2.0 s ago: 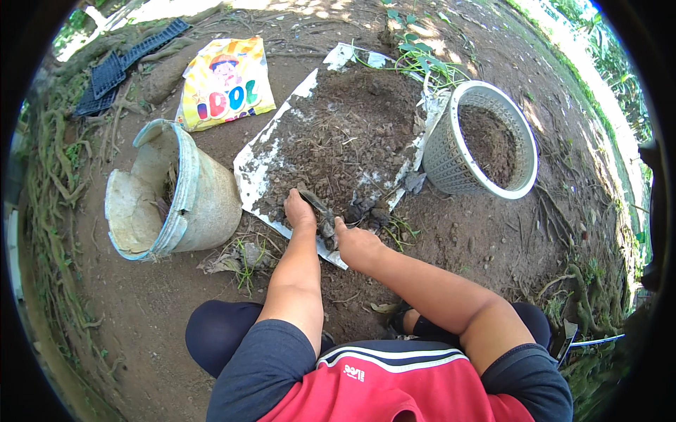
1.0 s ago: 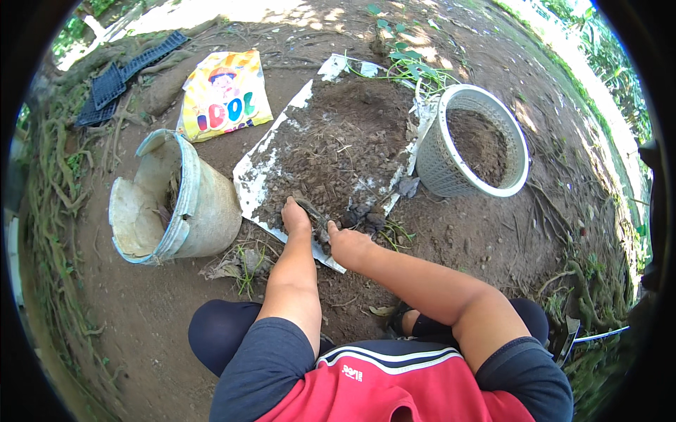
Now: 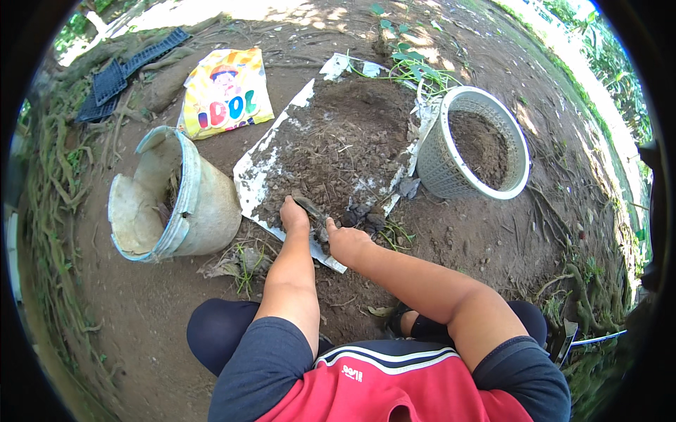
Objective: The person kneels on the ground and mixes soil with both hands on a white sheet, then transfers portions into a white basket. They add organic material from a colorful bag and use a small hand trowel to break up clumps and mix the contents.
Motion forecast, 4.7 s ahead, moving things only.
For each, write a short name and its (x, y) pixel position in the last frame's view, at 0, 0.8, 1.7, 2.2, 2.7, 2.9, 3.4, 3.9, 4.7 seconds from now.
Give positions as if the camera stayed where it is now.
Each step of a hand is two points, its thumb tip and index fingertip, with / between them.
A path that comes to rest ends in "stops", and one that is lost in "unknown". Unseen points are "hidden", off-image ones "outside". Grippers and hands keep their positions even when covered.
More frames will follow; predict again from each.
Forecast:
right hand: (336, 240)/(334, 219) (327, 217)/(329, 205) (338, 232)/(335, 210) (343, 243)/(341, 223) (344, 238)/(340, 216) (343, 231)/(337, 208) (344, 236)/(348, 224) (337, 238)/(340, 224) (335, 231)/(337, 216)

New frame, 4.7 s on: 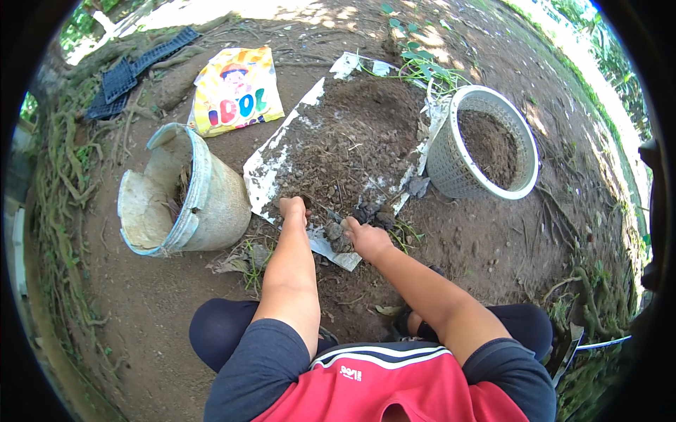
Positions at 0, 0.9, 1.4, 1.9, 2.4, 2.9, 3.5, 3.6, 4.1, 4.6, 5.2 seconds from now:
left hand: (299, 197)/(295, 198) (298, 200)/(294, 197) (309, 211)/(301, 206) (309, 209)/(312, 205) (309, 209)/(311, 205) (309, 208)/(309, 204) stops
right hand: (344, 229)/(346, 214) (344, 231)/(348, 216) (361, 240)/(355, 218) (343, 229)/(338, 212) (346, 231)/(341, 217) (344, 232)/(340, 217) (337, 229)/(334, 212) (343, 228)/(338, 212) (347, 233)/(341, 214) stops

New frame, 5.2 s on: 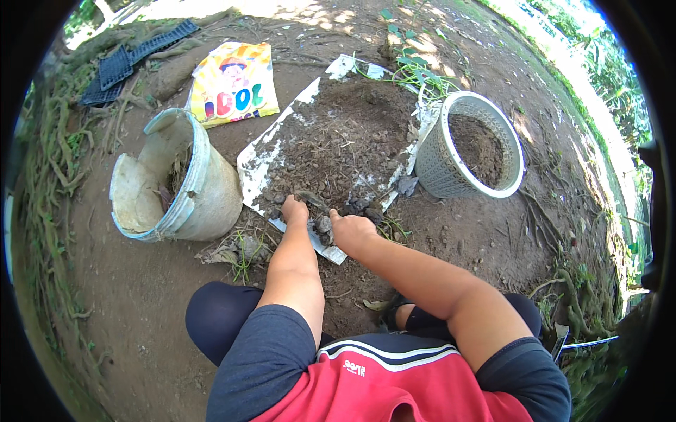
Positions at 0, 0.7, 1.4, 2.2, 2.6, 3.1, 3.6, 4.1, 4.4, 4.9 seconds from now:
right hand: (343, 228)/(337, 210) (342, 225)/(341, 215) (325, 215)/(325, 204) (339, 231)/(334, 214) (342, 226)/(340, 216) (339, 232)/(337, 215) (344, 237)/(343, 218) (336, 231)/(336, 216) (331, 224)/(327, 205) (332, 233)/(332, 216)

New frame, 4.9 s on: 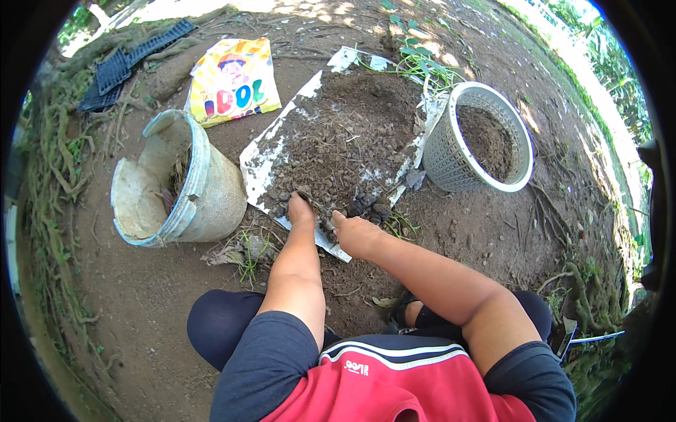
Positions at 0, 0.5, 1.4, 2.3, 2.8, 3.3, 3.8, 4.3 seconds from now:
right hand: (339, 231)/(338, 213) (331, 229)/(333, 210) (341, 235)/(341, 217) (342, 235)/(339, 214) (336, 229)/(332, 211) (346, 221)/(349, 208) (340, 223)/(350, 219) (341, 217)/(348, 211)

